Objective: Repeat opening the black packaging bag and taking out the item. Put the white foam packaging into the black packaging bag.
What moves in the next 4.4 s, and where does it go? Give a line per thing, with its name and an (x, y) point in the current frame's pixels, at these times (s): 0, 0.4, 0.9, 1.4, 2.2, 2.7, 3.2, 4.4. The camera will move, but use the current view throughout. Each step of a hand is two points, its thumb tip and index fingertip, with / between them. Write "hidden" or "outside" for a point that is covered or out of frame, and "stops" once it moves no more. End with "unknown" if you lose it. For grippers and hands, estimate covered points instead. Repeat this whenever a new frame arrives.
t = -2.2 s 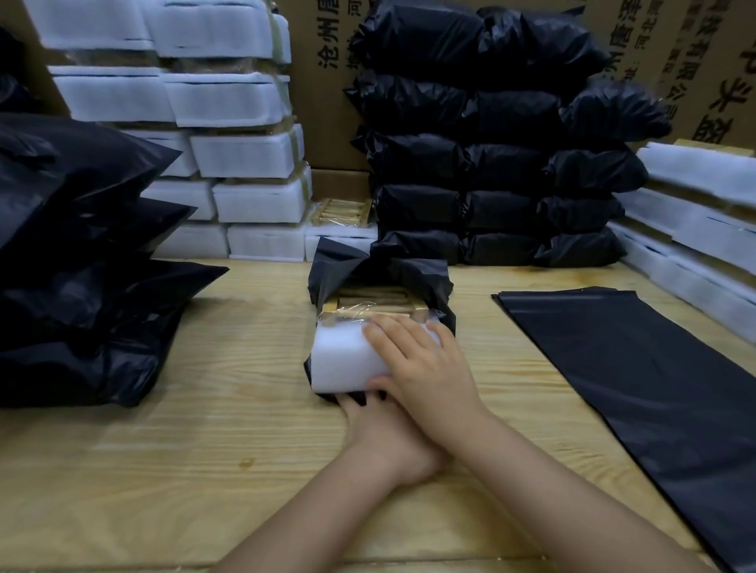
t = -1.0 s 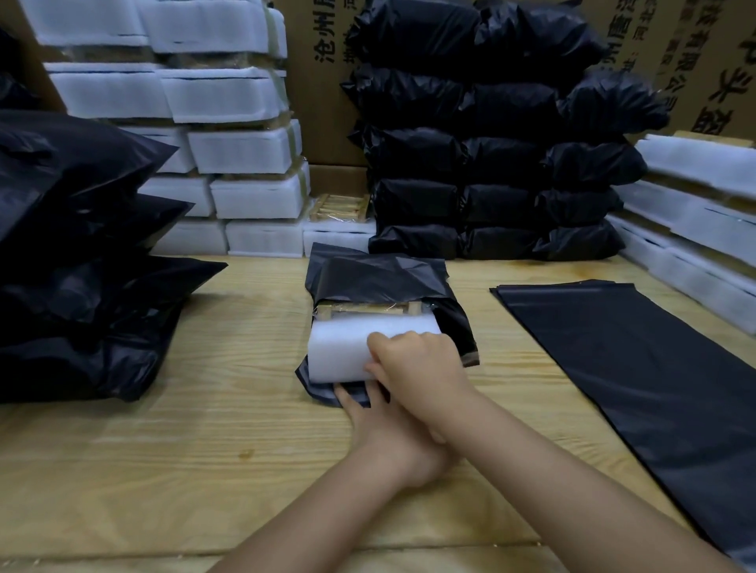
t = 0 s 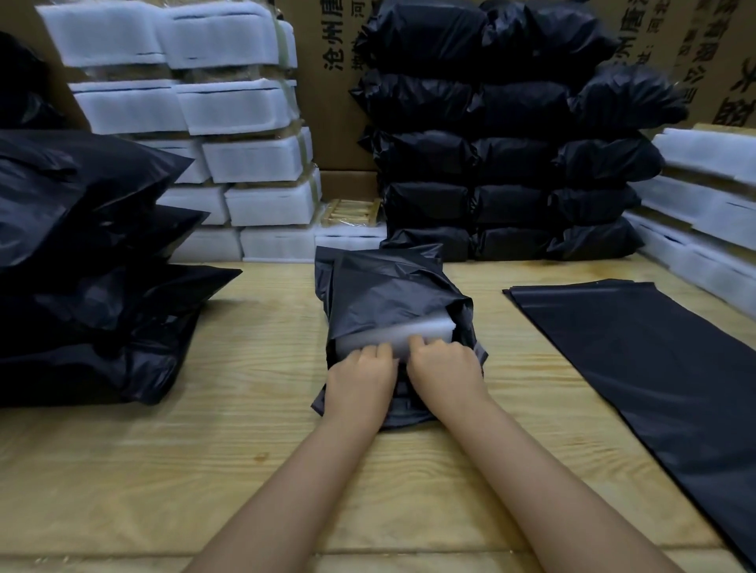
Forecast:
black plastic mailer bag: (390, 307) (385, 316) (386, 325) (386, 331) (391, 332) stops
adhesive liner strip: (376, 418) (400, 420) (413, 421) (388, 425) (388, 425) (388, 425) (388, 425) (456, 407)
left hand: (388, 399)/(380, 386) (399, 363)/(376, 339) (390, 367)/(370, 347) (377, 283)/(384, 285) (386, 348)/(387, 336) (370, 372)/(365, 335) (331, 354)/(303, 340) (346, 373)/(330, 384)
right hand: (428, 383)/(429, 367) (416, 354)/(434, 343) (472, 366)/(471, 352) (396, 319)/(407, 276) (396, 353)/(403, 341) (400, 369)/(404, 336) (417, 360)/(424, 326) (355, 385)/(353, 387)

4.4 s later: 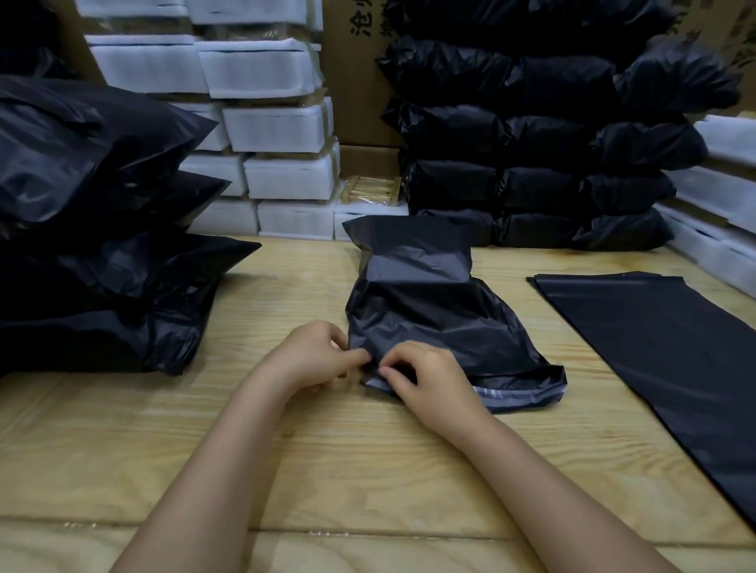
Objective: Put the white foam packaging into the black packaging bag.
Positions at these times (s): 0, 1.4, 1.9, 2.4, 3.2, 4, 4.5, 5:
adhesive liner strip: (484, 393) (431, 399) hidden hidden hidden hidden hidden hidden
left hand: (370, 354)/(353, 363) (332, 373)/(334, 313) unknown
right hand: (380, 366)/(378, 368) (441, 436)/(448, 445) unknown

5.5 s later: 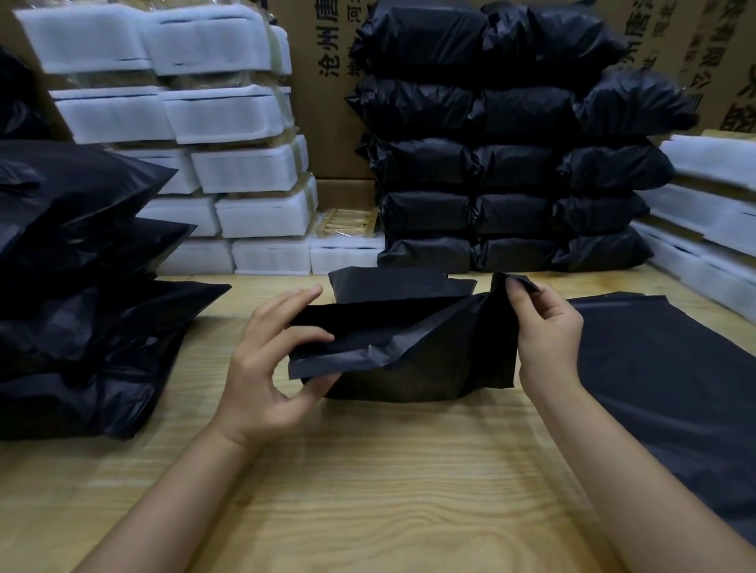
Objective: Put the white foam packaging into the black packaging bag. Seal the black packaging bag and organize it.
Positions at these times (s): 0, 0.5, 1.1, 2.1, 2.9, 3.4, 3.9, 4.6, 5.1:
black plastic mailer bag: (404, 337) (399, 331) (394, 328) (397, 325) (359, 348) (299, 195) hidden hidden outside
left hand: (331, 358)/(330, 338) (303, 298)/(312, 315) (329, 308)/(316, 332) (358, 302)/(347, 315) (320, 349)/(313, 340) (184, 156)/(180, 139) unknown
right hand: (510, 278)/(502, 285) (480, 296)/(482, 310) (468, 339)/(476, 333) (428, 317)/(441, 305) (393, 344)/(382, 332) (319, 278)/(314, 219) unknown

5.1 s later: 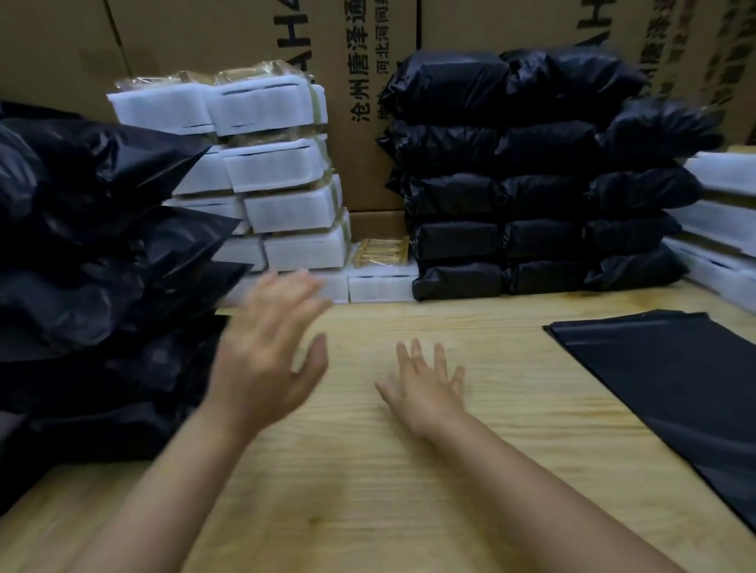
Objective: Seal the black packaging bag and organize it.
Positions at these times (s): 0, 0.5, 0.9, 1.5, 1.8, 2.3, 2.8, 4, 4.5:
black plastic mailer bag: (683, 390) (683, 390) (693, 399) (626, 417) (543, 438) (475, 413) (454, 405) (454, 399) (455, 397)

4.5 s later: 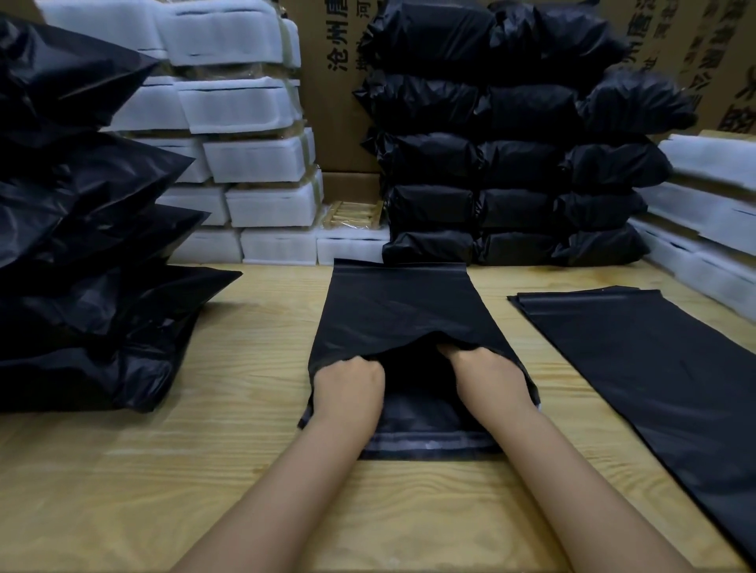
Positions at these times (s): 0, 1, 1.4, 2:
black plastic mailer bag: (411, 352) (417, 321) (414, 330) (409, 307)
left hand: (351, 374)/(360, 374) (369, 367)/(379, 358) (371, 389)/(388, 386) (379, 371)/(372, 389)
right hand: (464, 363)/(434, 341) (403, 386)/(388, 377) (359, 262)/(359, 229) (339, 259)/(341, 228)

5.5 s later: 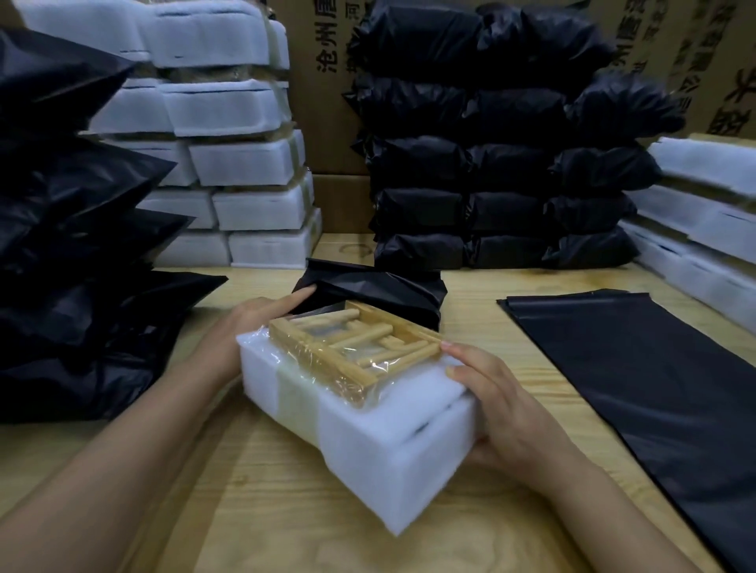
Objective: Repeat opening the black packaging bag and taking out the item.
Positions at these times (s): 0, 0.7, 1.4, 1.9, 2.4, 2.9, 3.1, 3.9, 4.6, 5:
black plastic mailer bag: (372, 293) (368, 285) (354, 277) (316, 289) (357, 279) (338, 282) (340, 282) (357, 298) (365, 304) (380, 326)
white foam package with wooden rack: (364, 390) (384, 367) (383, 353) (378, 316) (351, 352) (363, 358) (361, 356) (355, 353) (391, 335) (396, 357)
left hand: (294, 325)/(304, 284) (279, 337)/(284, 330) (296, 336)/(280, 319) (366, 411)/(362, 394) (420, 430)/(418, 387) (422, 419)/(412, 390) (419, 413)/(411, 394) (433, 453)/(420, 404) (367, 368)/(360, 378) (366, 379)/(359, 362)
right hand: (439, 419)/(443, 364) (448, 409)/(458, 350) (429, 407)/(431, 345) (411, 372)/(418, 297) (391, 407)/(394, 345) (377, 277)/(379, 246) (388, 270)/(379, 268) (344, 401)/(360, 395) (387, 363)/(405, 363) (397, 389)/(414, 364)

